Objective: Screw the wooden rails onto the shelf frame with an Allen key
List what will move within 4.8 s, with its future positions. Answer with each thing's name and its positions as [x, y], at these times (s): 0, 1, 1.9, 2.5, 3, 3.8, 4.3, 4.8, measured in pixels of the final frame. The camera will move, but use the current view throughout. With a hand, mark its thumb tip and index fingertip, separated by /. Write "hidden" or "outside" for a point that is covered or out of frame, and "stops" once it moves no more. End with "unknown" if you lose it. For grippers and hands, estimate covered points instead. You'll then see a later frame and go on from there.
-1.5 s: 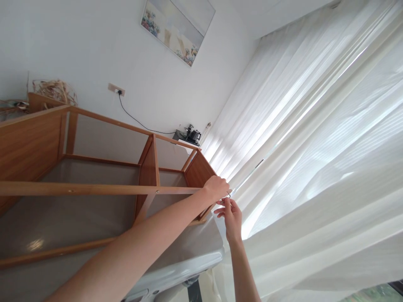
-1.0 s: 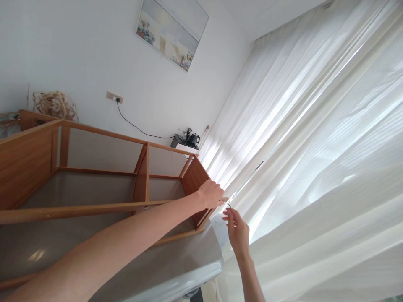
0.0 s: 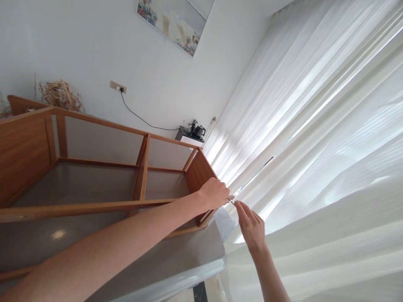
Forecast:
right hand: [245, 212]/[235, 203] [233, 210]/[228, 209] [231, 210]/[227, 210] [241, 213]/[234, 207] [243, 214]/[234, 206] [229, 211]/[228, 214] [232, 212]/[228, 211] [241, 212]/[235, 207]

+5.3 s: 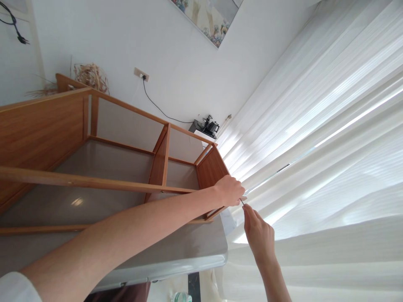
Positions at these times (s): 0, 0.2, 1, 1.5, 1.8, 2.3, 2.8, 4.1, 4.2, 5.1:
right hand: [247, 213]/[242, 209] [240, 209]/[236, 212] [241, 212]/[238, 212] [247, 212]/[243, 209] [240, 208]/[235, 211] [240, 209]/[236, 212] [242, 211]/[239, 210] [243, 211]/[239, 210] [243, 211]/[239, 210] [252, 215]/[245, 207]

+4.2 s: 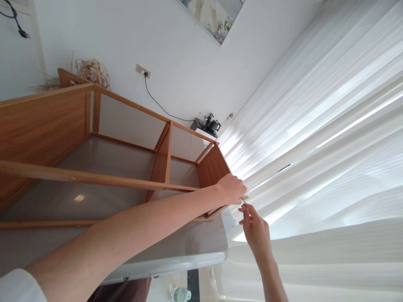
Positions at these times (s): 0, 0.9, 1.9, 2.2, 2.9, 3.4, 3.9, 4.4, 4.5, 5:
right hand: [245, 210]/[241, 209] [253, 214]/[247, 206] [249, 212]/[244, 203] [243, 210]/[240, 207] [247, 212]/[243, 204] [256, 214]/[249, 204] [251, 213]/[246, 205] [245, 210]/[240, 207] [243, 210]/[240, 209] [241, 209]/[239, 210]

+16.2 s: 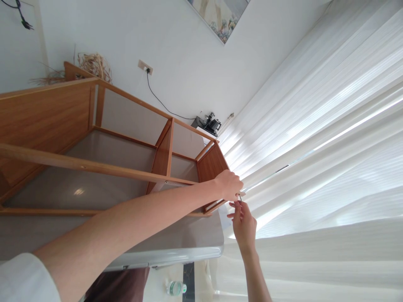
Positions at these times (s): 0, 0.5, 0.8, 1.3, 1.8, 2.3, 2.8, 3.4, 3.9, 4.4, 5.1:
right hand: [237, 204]/[234, 204] [240, 206]/[236, 204] [245, 207]/[240, 202] [237, 200]/[231, 201] [237, 204]/[235, 205] [239, 205]/[235, 205] [239, 206]/[236, 205] [246, 208]/[241, 202] [236, 203]/[232, 205] stops

